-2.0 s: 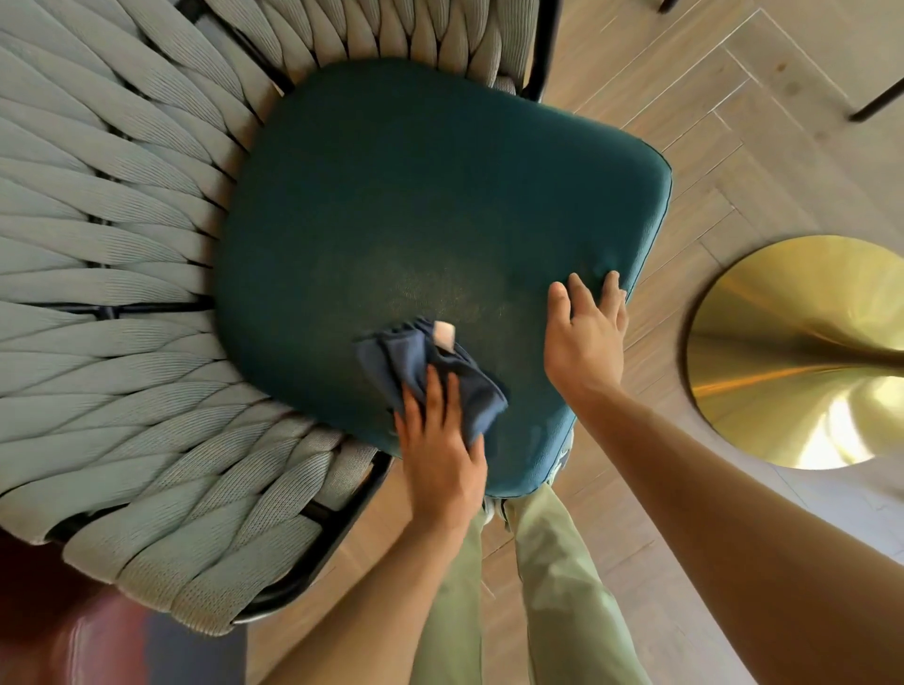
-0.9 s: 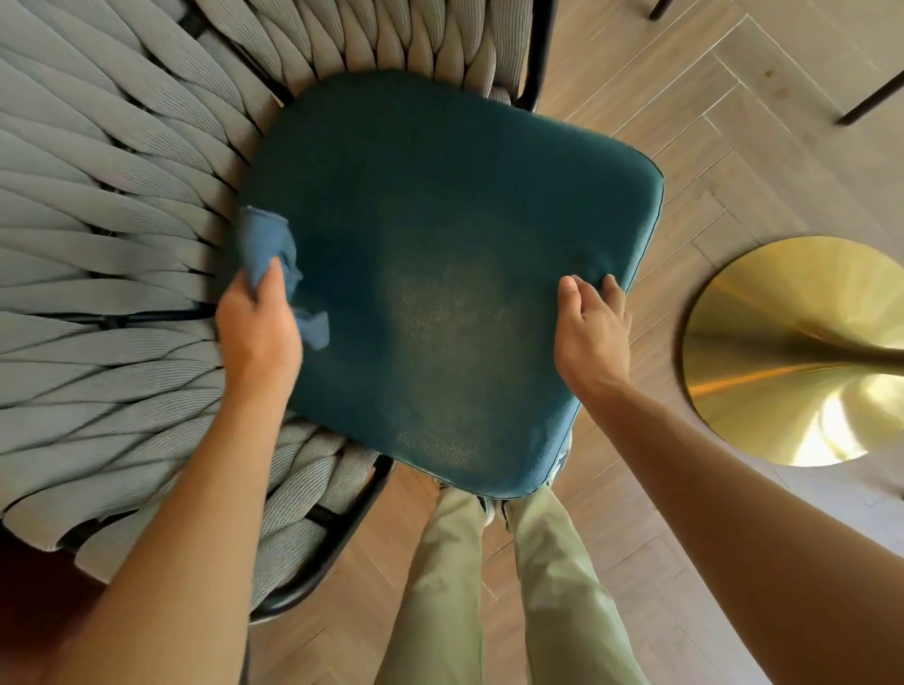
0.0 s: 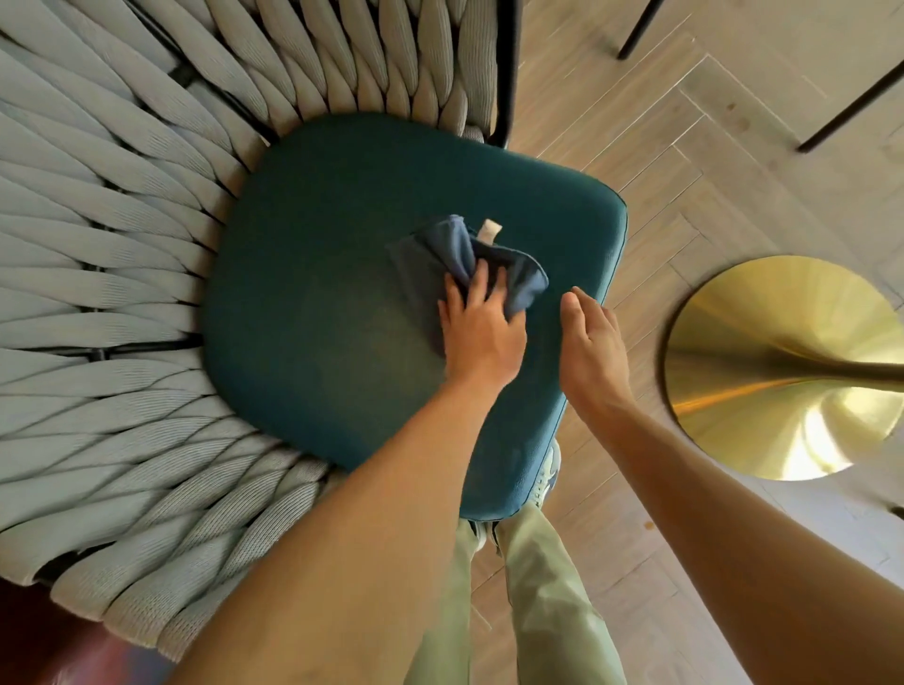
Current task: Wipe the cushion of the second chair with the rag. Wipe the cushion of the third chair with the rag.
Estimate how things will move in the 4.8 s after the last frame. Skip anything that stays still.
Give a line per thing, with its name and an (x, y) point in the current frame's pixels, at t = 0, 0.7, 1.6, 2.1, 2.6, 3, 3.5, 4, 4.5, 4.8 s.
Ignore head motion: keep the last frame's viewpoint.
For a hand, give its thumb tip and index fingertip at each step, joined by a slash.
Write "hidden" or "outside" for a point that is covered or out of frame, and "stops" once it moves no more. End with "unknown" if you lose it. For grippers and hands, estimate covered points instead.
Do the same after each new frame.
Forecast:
blue cloth rag: (463, 268) (430, 419) outside outside outside outside outside outside outside outside
left hand: (514, 306)/(499, 271) (437, 451)/(430, 452) outside outside outside outside outside outside outside outside
right hand: (573, 296)/(574, 285) (651, 364)/(637, 355) outside outside outside outside outside outside outside outside

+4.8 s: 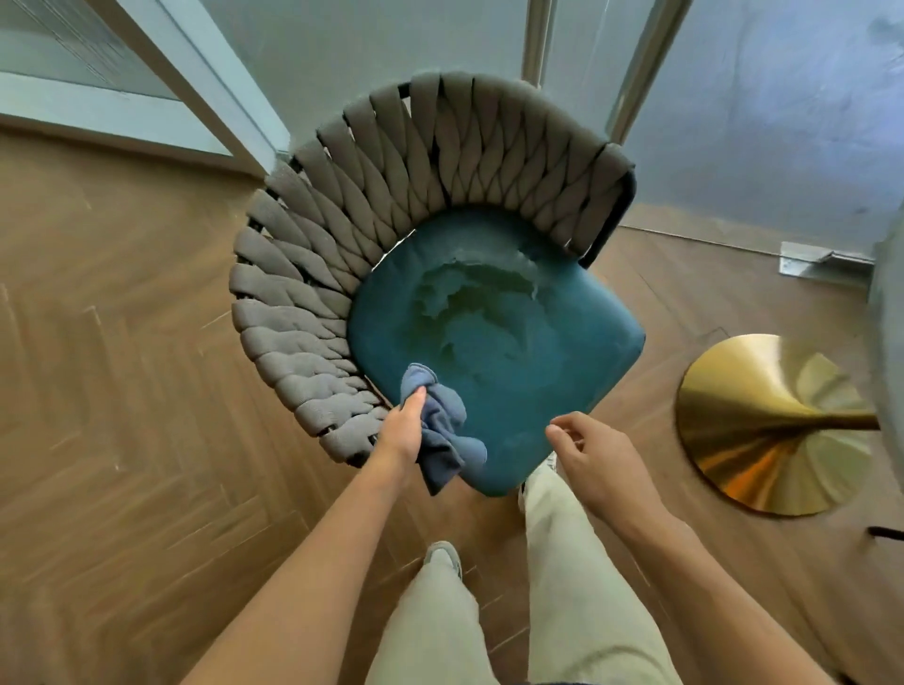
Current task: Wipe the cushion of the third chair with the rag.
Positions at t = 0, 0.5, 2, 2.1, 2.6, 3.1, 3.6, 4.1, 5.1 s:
blue cloth rag: (441, 428) (371, 292) (462, 250) (455, 259) (483, 257) (493, 264) (483, 252) (385, 345) (399, 353)
left hand: (425, 388)/(437, 403) (372, 296)/(364, 302) (498, 263)/(484, 239) (481, 277)/(473, 251) (503, 283)/(504, 260) (507, 295)/(514, 273) (501, 270)/(502, 245) (410, 326)/(384, 324) (429, 350)/(405, 335)
right hand: (552, 421)/(550, 424) (561, 279)/(572, 279) (570, 277)/(588, 273) (572, 276)/(588, 272) (573, 273)/(587, 272) (577, 273)/(586, 273) (576, 275)/(586, 274) (580, 274)/(581, 281) (582, 272)/(579, 279)

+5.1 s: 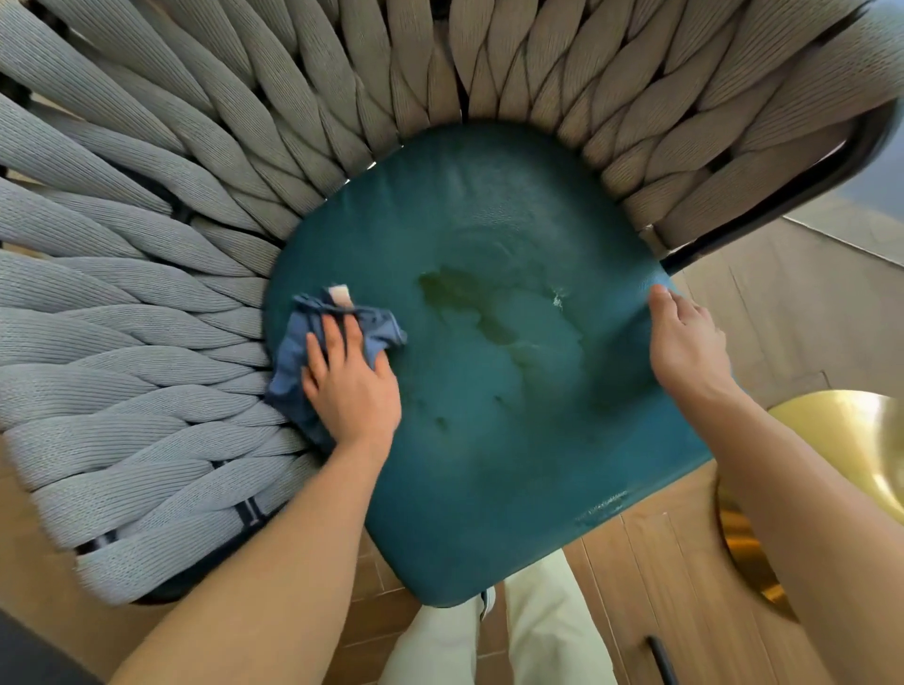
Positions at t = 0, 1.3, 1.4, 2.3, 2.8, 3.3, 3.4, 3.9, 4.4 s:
blue cloth rag: (328, 353) (462, 284) (440, 296) (518, 289) (542, 288) (563, 311) (547, 305) (337, 422) (402, 422)
left hand: (378, 356)/(345, 324) (511, 317)/(507, 262) (473, 333)/(471, 278) (552, 344)/(560, 291) (582, 337)/(591, 280) (586, 379)/(603, 333) (559, 362)/(580, 318) (385, 432)/(351, 399) (434, 466)/(436, 413)
right hand: (664, 293)/(652, 297) (654, 294)/(660, 292) (653, 294)/(662, 290) (670, 297)/(649, 311) (710, 346)/(716, 336) (706, 362)/(711, 352) (706, 365)/(710, 354) (679, 387)/(703, 368) (670, 386)/(675, 381)

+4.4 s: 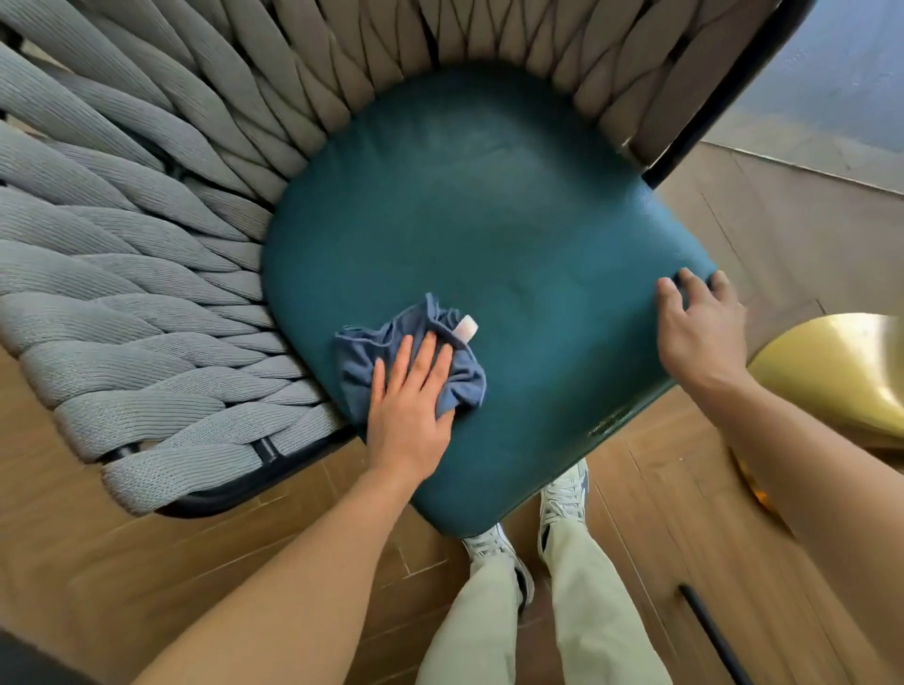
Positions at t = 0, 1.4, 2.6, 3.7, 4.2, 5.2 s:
blue cloth rag: (410, 360) (561, 267) (543, 334) (431, 440) (432, 485) outside
left hand: (446, 400)/(442, 349) (617, 311)/(608, 260) (560, 389)/(587, 351) (492, 437)/(454, 400) (461, 554)/(473, 498) outside
right hand: (666, 278)/(671, 284) (697, 272)/(698, 262) (779, 315)/(718, 317) (714, 365)/(673, 361) (719, 376)/(673, 370) outside

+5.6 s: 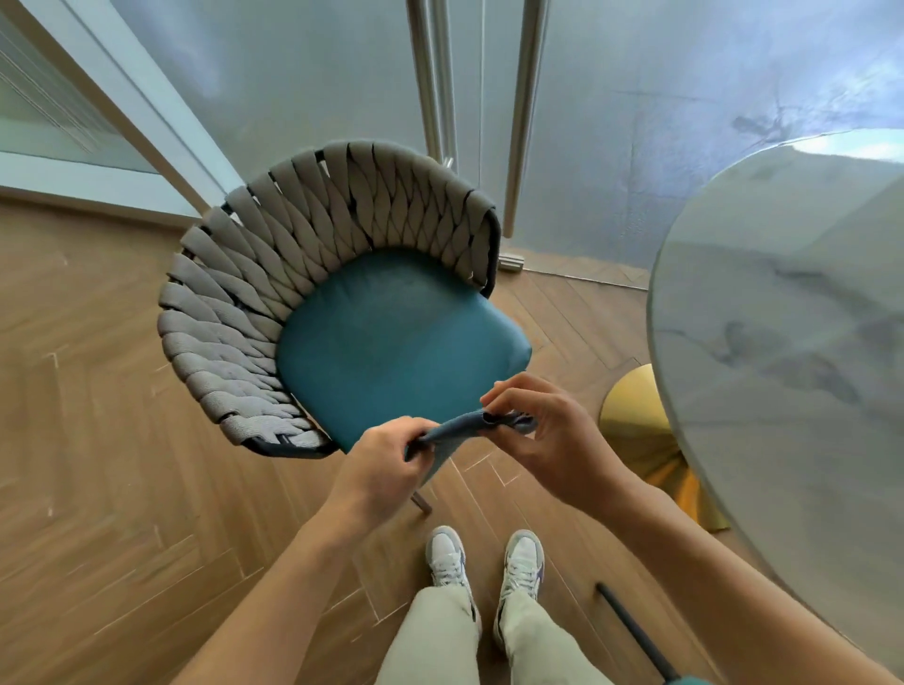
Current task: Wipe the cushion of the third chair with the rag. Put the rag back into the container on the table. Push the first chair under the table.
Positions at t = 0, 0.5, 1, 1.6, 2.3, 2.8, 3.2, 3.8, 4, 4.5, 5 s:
blue cloth rag: (459, 429) (673, 387) outside outside outside outside outside hidden hidden hidden hidden
left hand: (432, 442)/(447, 437) (570, 372)/(577, 373) outside outside outside outside (809, 393)/(794, 392) (273, 427)/(268, 461) (188, 419)/(192, 434) (101, 341)/(111, 336) (13, 283)/(25, 279)
right hand: (482, 429)/(480, 416) (769, 371)/(776, 364) outside outside outside outside (872, 401)/(873, 398) (361, 451)/(377, 433) (267, 445)/(288, 426) (160, 329)/(190, 321) (102, 253)/(145, 244)

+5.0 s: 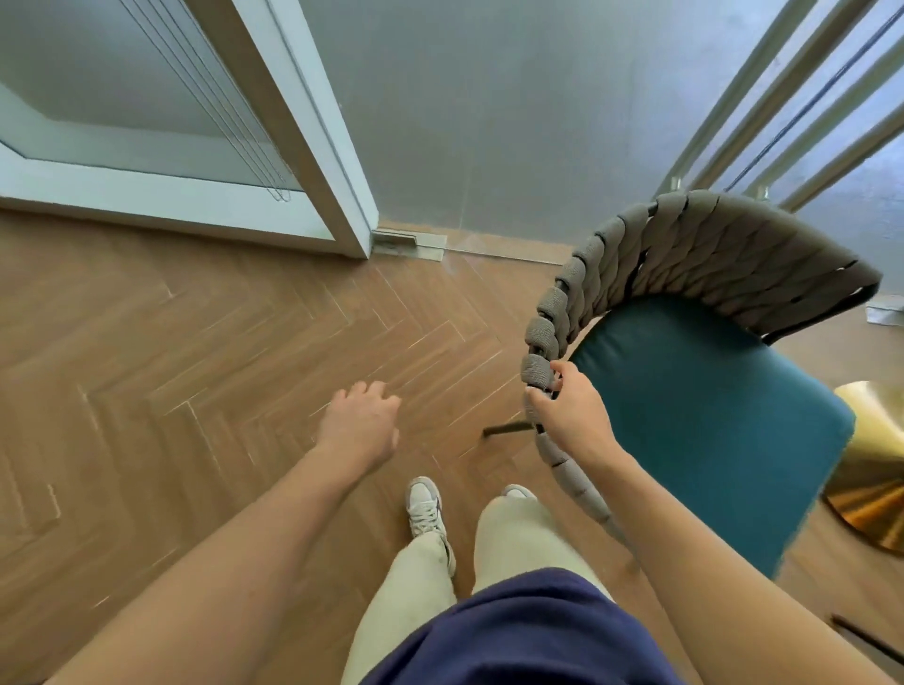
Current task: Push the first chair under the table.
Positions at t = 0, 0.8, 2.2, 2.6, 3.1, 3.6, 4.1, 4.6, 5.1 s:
teal-cushioned chair with woven grey back: (699, 403) (688, 390) (758, 420) (802, 438) (837, 435) (822, 430) (821, 400) (833, 378) (874, 384)
left hand: (394, 420)/(389, 407) (521, 249)/(535, 254) (606, 353)/(619, 368) (636, 387)/(660, 405) (778, 282)/(774, 257) (729, 285)/(713, 276) (710, 265)/(696, 258) (736, 255)/(701, 254) (793, 261)/(745, 259)
right hand: (526, 385)/(545, 360) (531, 318)/(569, 326) (586, 408)/(611, 405) (626, 445)/(652, 442) (723, 564)/(685, 601) (694, 524)/(663, 544) (722, 512)/(679, 525) (763, 483)/(695, 494) (817, 510)/(746, 520)

